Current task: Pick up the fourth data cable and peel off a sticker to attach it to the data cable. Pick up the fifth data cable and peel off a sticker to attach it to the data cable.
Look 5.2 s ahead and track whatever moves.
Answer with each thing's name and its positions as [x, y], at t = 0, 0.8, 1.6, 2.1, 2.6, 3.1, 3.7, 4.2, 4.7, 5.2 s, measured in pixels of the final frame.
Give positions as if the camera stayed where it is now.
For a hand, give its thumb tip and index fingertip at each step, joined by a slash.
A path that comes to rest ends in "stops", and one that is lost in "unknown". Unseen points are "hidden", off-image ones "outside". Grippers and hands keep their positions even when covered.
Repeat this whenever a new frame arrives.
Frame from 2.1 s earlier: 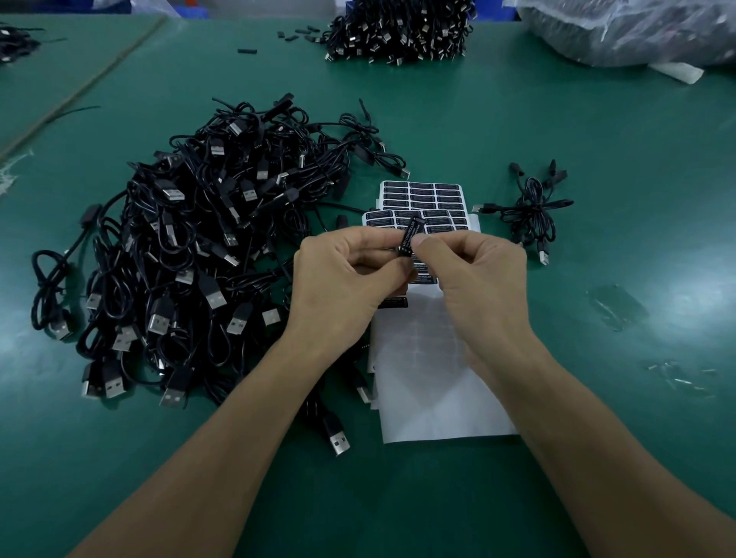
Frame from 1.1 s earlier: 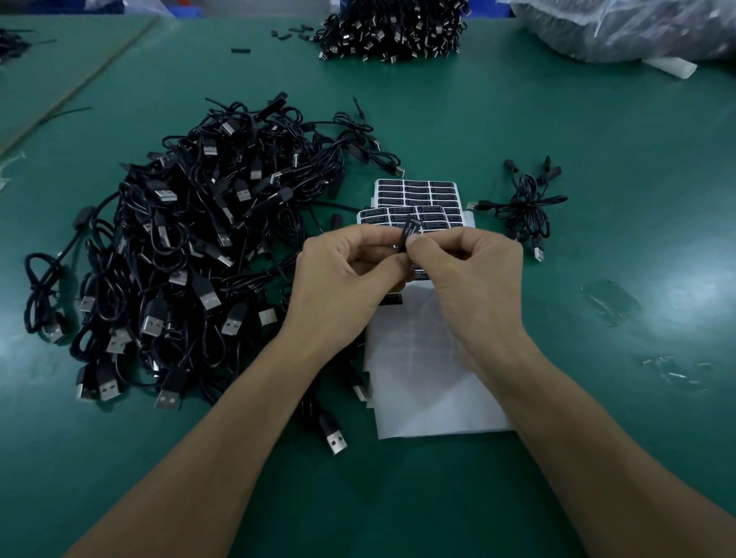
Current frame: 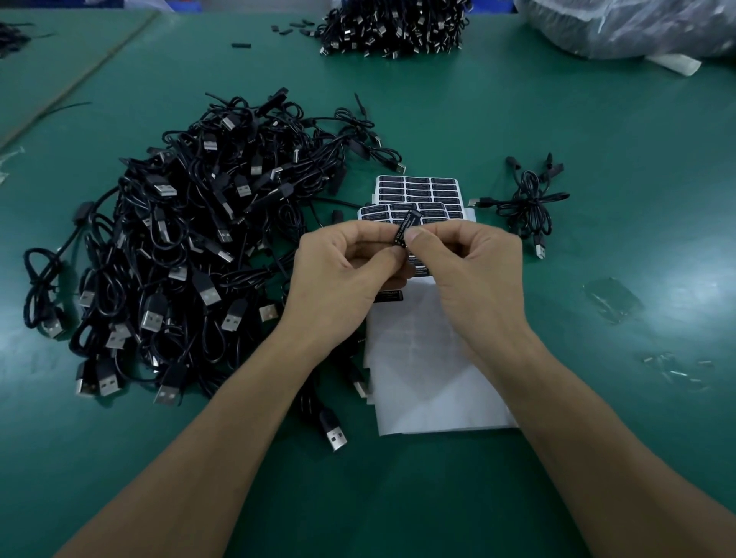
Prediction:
black USB data cable: [401, 238] [399, 240] [397, 240] [404, 231] [407, 228] [405, 236] [348, 247] [397, 216] [548, 180] [541, 186]
left hand: [400, 253]/[408, 236] [401, 253]/[406, 236] [403, 251]/[409, 235] [400, 250]/[411, 237] [398, 245]/[410, 236] [420, 245]/[411, 255] [331, 163]/[334, 185] [209, 151]/[258, 166] [304, 207]/[310, 205] [321, 232]/[340, 220]
right hand: [408, 228]/[404, 237] [412, 231]/[405, 237] [410, 232]/[404, 238] [402, 231]/[405, 239] [400, 224]/[426, 230] [417, 216]/[412, 227] [328, 305]/[337, 260] [424, 210]/[419, 210] [589, 170]/[569, 154] [492, 175]/[500, 159]

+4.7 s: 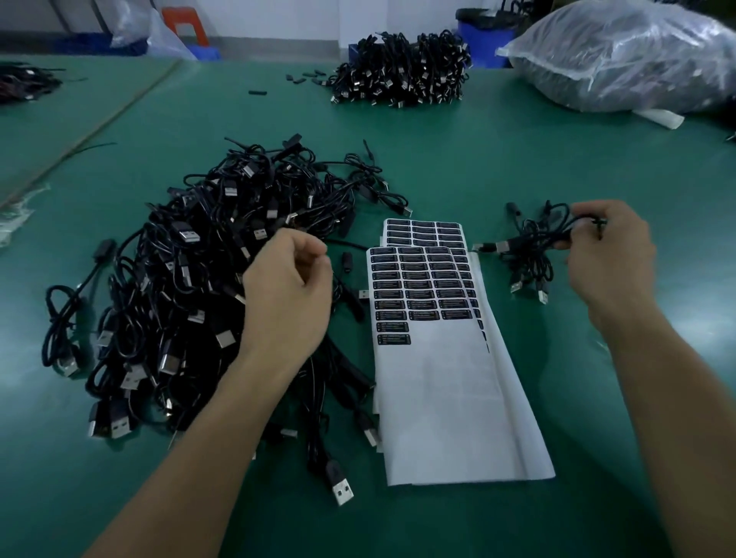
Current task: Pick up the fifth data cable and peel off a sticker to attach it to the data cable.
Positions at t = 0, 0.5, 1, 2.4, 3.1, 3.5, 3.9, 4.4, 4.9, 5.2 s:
black USB data cable: [550, 234] [536, 249] stops
black USB data cable: hidden hidden [345, 245] [392, 310] [414, 232] [405, 239] [421, 287] [405, 283] [391, 268] [389, 277]
white sheet of black stickers: [437, 349] [437, 349] [437, 349] [437, 349] [437, 349] [437, 349] [437, 349] [464, 346] [458, 344] [454, 340]
left hand: [318, 252]/[325, 252] [333, 274]/[350, 262] [344, 247]/[334, 250] [392, 310]/[387, 299] [358, 268]/[321, 250] [369, 275]/[375, 203] [416, 272]/[397, 290] [393, 285]/[396, 296] [384, 277]/[401, 292] [407, 289]/[385, 313]
right hand: [587, 222]/[567, 207] [496, 227]/[503, 212] [442, 294]/[434, 300] [393, 313]/[390, 270] [513, 241]/[522, 226] [465, 258]/[474, 241] [448, 269]/[446, 266] [439, 310]/[473, 269] [445, 298]/[447, 272] [443, 294]/[448, 265]

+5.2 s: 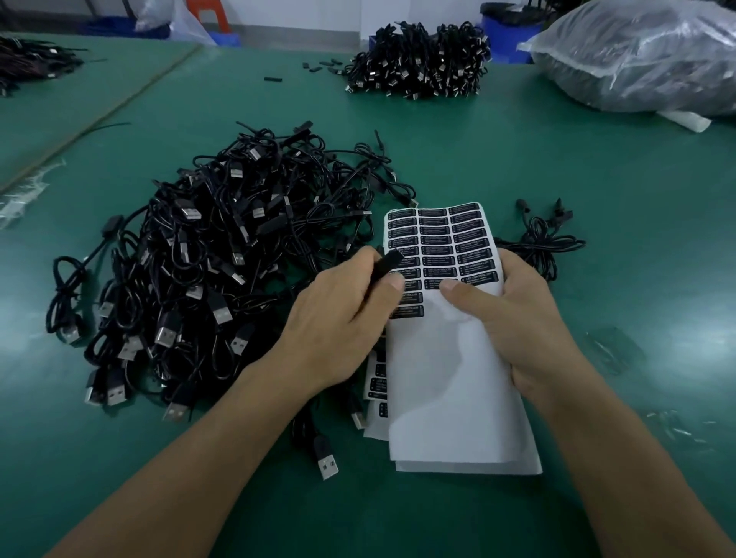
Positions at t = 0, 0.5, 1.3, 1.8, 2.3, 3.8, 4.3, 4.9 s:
black USB data cable: [386, 263] [389, 272] [386, 273] [381, 264] [328, 233] [357, 247] [357, 247] [413, 269]
small black sticker: [407, 312] [397, 318] [403, 307] [406, 305] hidden [410, 278] [412, 275] [420, 263]
left hand: [404, 277]/[381, 300] [434, 325]/[390, 303] [412, 311]/[369, 302] [400, 302]/[363, 295] [376, 265]/[334, 264] [399, 283]/[359, 281] [387, 261]/[373, 284] [405, 278]/[413, 270]
right hand: [441, 286]/[448, 257] [423, 312]/[438, 263] [420, 308]/[432, 273] [424, 308]/[437, 266] [438, 285]/[477, 247] [416, 278]/[409, 285] [421, 274]/[415, 279] [425, 265]/[423, 264]

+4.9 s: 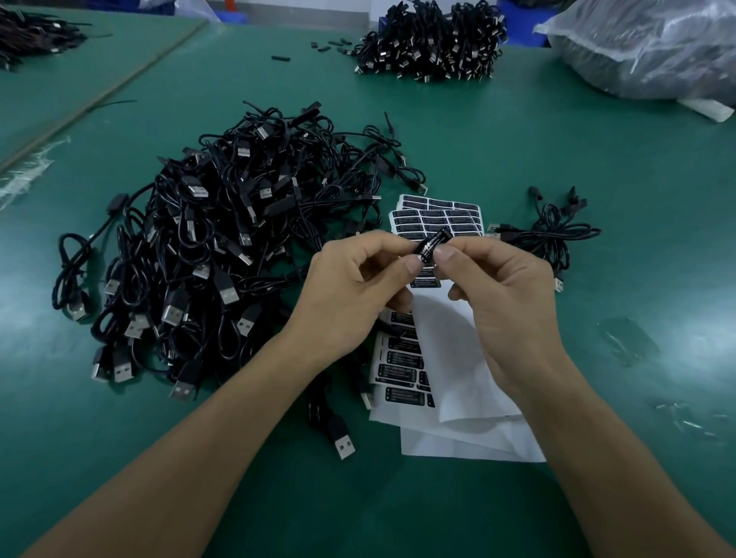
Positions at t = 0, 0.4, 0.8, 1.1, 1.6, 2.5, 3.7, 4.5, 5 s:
black USB data cable: [423, 253] [425, 267] [420, 264] [420, 264] [420, 264] [420, 265] [421, 263] [409, 261] [391, 229]
small black sticker: [434, 244] [437, 246] [429, 251] [428, 252] [427, 253] [425, 256] [426, 254] hidden hidden
left hand: [414, 262]/[423, 254] [426, 293]/[425, 262] [420, 281]/[419, 239] [424, 284]/[421, 236] [422, 282]/[420, 236] [424, 282]/[418, 245] [413, 285]/[406, 261] [415, 266]/[418, 248] [388, 219]/[385, 230]
right hand: [435, 249]/[434, 248] [439, 250]/[434, 251] [436, 255]/[430, 258] [432, 256]/[429, 260] [428, 256]/[425, 262] [427, 259]/[423, 260] [416, 265]/[445, 247] [439, 247]/[414, 241] [359, 301]/[351, 271]

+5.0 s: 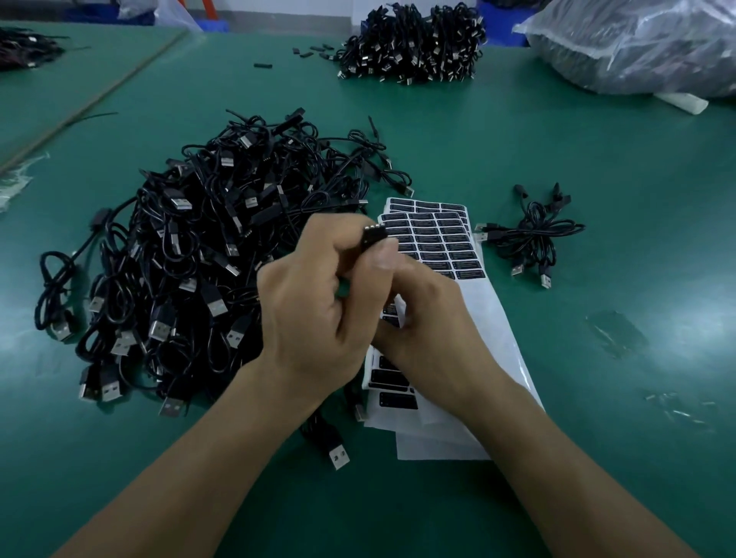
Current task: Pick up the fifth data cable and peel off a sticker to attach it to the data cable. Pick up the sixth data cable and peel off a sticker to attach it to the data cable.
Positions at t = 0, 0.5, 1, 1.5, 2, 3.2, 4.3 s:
black USB data cable: [371, 238] [379, 264] [571, 236] [548, 226] stops
black USB data cable: hidden hidden hidden hidden hidden [481, 143] [448, 241]
white sheet of black stickers: [468, 297] [468, 297] [468, 297] [468, 297] [440, 297] [422, 299] [434, 313]
left hand: [371, 226]/[371, 236] [222, 186]/[270, 201] [262, 202]/[296, 222] [328, 226]/[344, 220] [305, 215]/[297, 194] [443, 127]/[447, 109] [385, 265]/[369, 283]
right hand: [348, 308]/[340, 277] [394, 253]/[387, 239] [583, 174]/[581, 211] [458, 238]/[453, 249] [396, 309]/[407, 261] [381, 297]/[414, 241] [523, 220]/[529, 213]

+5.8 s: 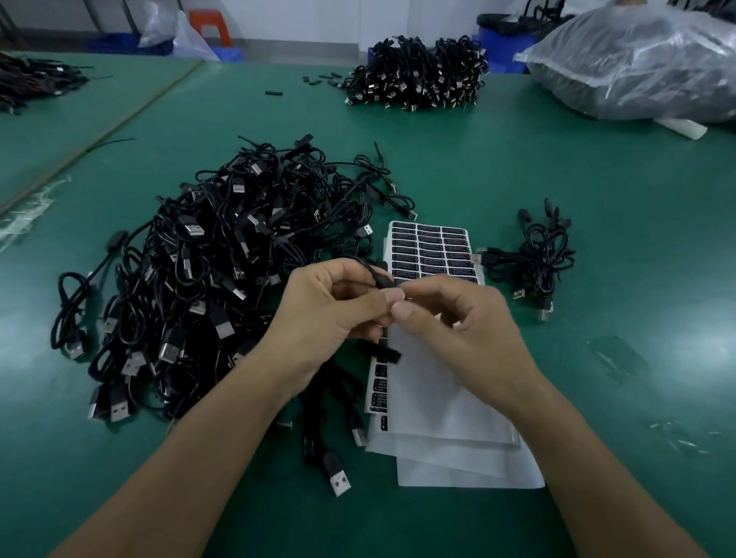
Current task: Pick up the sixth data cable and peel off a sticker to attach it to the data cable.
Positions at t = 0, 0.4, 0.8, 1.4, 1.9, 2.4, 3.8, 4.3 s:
black USB data cable: [382, 280] [405, 282] [398, 294] [394, 285] [392, 269] [388, 271] [387, 276] [382, 270]
white sheet of black stickers: [428, 359] [428, 359] [428, 359] [455, 336] [453, 352] [448, 342] [439, 338] [439, 340]
small black sticker: [411, 308] [411, 308] [411, 308] [411, 308] [411, 308] [405, 323] [403, 318] [403, 311]
left hand: [401, 298]/[392, 290] [398, 270]/[378, 269] [399, 294]/[392, 308] [400, 288]/[382, 295] [420, 292]/[384, 307] [435, 331]/[392, 306] [424, 323]/[383, 309] [407, 308]/[367, 305]
right hand: [398, 304]/[388, 293] [417, 295]/[415, 275] [428, 288]/[433, 255] [436, 322]/[496, 267] [431, 337]/[471, 277] [432, 317]/[443, 260] [426, 319]/[424, 299] [425, 319]/[422, 296]

